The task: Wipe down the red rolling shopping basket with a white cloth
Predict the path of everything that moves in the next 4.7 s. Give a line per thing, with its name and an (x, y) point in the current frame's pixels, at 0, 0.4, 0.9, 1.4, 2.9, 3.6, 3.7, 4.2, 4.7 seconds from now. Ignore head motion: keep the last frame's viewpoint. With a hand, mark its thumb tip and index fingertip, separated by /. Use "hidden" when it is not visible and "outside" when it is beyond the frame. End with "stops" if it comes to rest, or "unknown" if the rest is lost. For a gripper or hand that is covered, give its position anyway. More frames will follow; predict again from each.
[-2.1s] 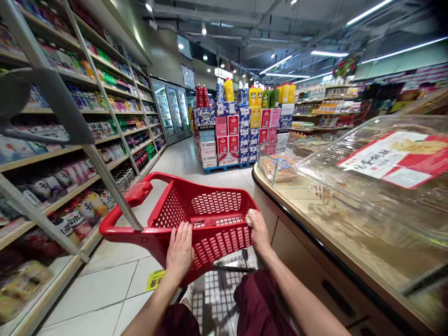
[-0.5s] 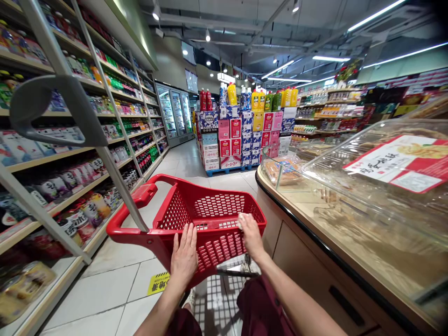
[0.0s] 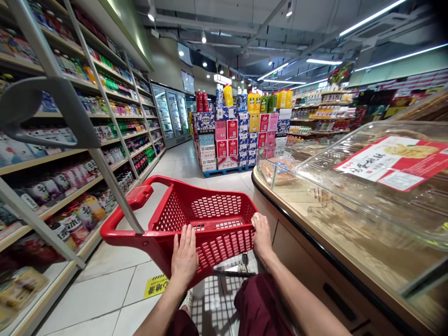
white cloth: (253, 221) (245, 221) (216, 226) (224, 224) (225, 225) (239, 221) (238, 219) (256, 219) (234, 223)
left hand: (194, 250)/(195, 229) (196, 253)/(198, 230) (184, 253)/(186, 231) (175, 255)/(176, 231) (195, 248)/(198, 228) (204, 250)/(207, 230) stops
right hand: (253, 227)/(247, 215) (246, 229)/(240, 217) (228, 233)/(218, 222) (230, 233)/(221, 222) (238, 231)/(228, 220) (248, 231)/(240, 218) (248, 230)/(239, 219) (254, 229)/(248, 216) (241, 233)/(233, 219)

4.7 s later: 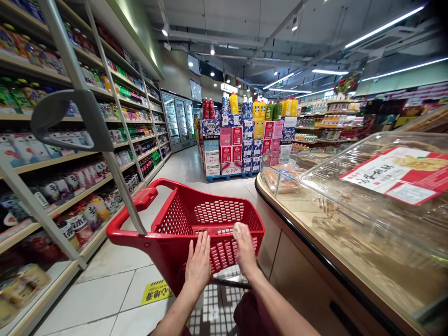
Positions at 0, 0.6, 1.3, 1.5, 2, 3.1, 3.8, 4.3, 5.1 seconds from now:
white cloth: (237, 230) (242, 226) (217, 232) (243, 229) (213, 230) (205, 242) (193, 237) (204, 236) (258, 226)
left hand: (206, 257)/(209, 236) (199, 256)/(203, 234) (197, 256)/(203, 234) (197, 256)/(203, 234) (214, 246)/(220, 231) (198, 243)/(205, 231) (191, 240)/(198, 226) (196, 250)/(197, 229) (195, 252)/(196, 232)
right hand: (243, 240)/(235, 226) (245, 237)/(237, 224) (227, 243)/(218, 230) (245, 239)/(238, 224) (216, 246)/(220, 223) (240, 245)/(237, 231) (259, 244)/(257, 231) (200, 245)/(203, 226) (262, 240)/(252, 225)

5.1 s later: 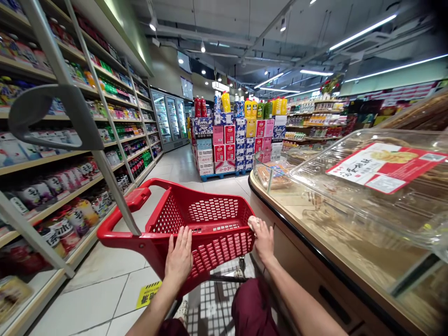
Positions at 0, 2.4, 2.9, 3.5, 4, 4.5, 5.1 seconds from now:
red rolling shopping basket: (195, 231) (197, 240) (197, 240) (199, 232) (197, 231) (197, 232) (193, 244)
white cloth: (252, 222) (166, 243) (144, 243) (224, 246) (236, 231) (249, 242) (151, 228)
left hand: (190, 251)/(191, 231) (141, 287)/(138, 261) (142, 283)/(134, 261) (174, 269)/(173, 246) (210, 259)/(212, 238) (214, 255)/(217, 235) (113, 238)/(92, 224)
right hand: (256, 236)/(247, 222) (170, 257)/(161, 253) (150, 261)/(144, 256) (228, 250)/(219, 247) (241, 245)/(234, 241) (256, 246)/(247, 242) (163, 242)/(152, 240)

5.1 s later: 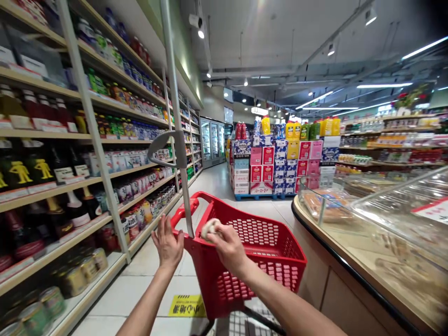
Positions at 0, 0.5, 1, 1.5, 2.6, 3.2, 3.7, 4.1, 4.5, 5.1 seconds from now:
red rolling shopping basket: (242, 254) (229, 255) (231, 252) (235, 255) (240, 248) (245, 234) (242, 234) (238, 240) (238, 250) (244, 251)
white cloth: (209, 229) (186, 202) (185, 215) (181, 182) (211, 229) (231, 237) (263, 225) (248, 226) (233, 231) (262, 219)
left hand: (181, 230)/(171, 215) (171, 222)/(163, 207) (168, 220)/(162, 205) (173, 221)/(168, 205) (182, 234)/(187, 221) (218, 239)/(217, 237) (228, 228)/(224, 217) (220, 242)/(219, 223) (222, 257)/(223, 232) (216, 251)/(226, 237)
right hand: (217, 244)/(209, 239) (191, 206)/(179, 203) (187, 214)/(176, 212) (188, 204)/(177, 198) (214, 236)/(205, 232) (235, 251)/(226, 237) (270, 239)/(256, 224) (257, 238)/(245, 223) (240, 241)/(230, 229) (256, 231)/(246, 218)

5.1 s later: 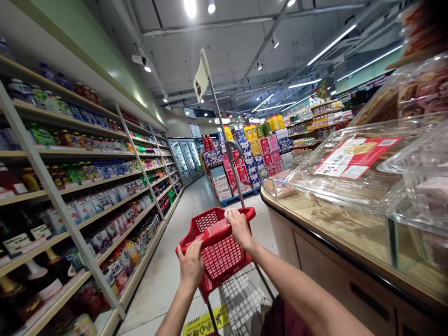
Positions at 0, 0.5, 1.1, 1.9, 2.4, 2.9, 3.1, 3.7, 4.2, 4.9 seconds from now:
red rolling shopping basket: (218, 245) (220, 245) (220, 246) (222, 249) (222, 253) (220, 255) (221, 251) stops
white cloth: (229, 215) (232, 225) (216, 229) (202, 237) (208, 237) (228, 236) (204, 236) (235, 229) (220, 236) (226, 236)
left hand: (198, 254)/(204, 239) (231, 229)/(231, 221) (216, 232)/(217, 224) (207, 236)/(213, 233) (209, 239)/(212, 231) (220, 238)/(223, 230) (209, 236)/(213, 229) (228, 234)/(233, 226) (216, 240)/(219, 229) (213, 238)/(216, 230)
right hand: (226, 226)/(217, 219) (240, 231)/(232, 212) (245, 232)/(236, 215) (244, 240)/(236, 225) (238, 237)/(232, 224) (235, 236)/(230, 224) (240, 232)/(236, 221) (240, 228)/(235, 218) (239, 227)/(234, 218) (234, 231)/(228, 222)

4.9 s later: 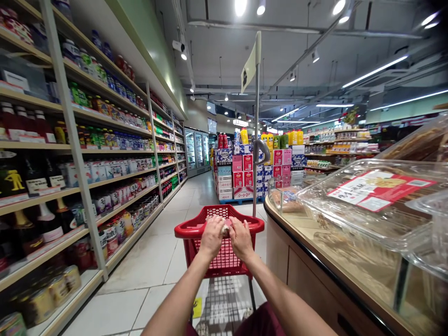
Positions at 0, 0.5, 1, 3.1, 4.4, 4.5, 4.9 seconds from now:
red rolling shopping basket: (220, 239) (219, 239) (219, 239) (218, 239) (214, 238) (210, 241) (206, 247)
white cloth: (225, 229) (212, 226) (197, 224) (188, 226) (211, 235) (231, 237) (225, 236)
left hand: (213, 227)/(217, 221) (208, 228)/(214, 221) (205, 225)/(211, 220) (196, 227)/(200, 223) (218, 237)/(223, 229) (227, 237)/(232, 228) (223, 237)/(228, 230)

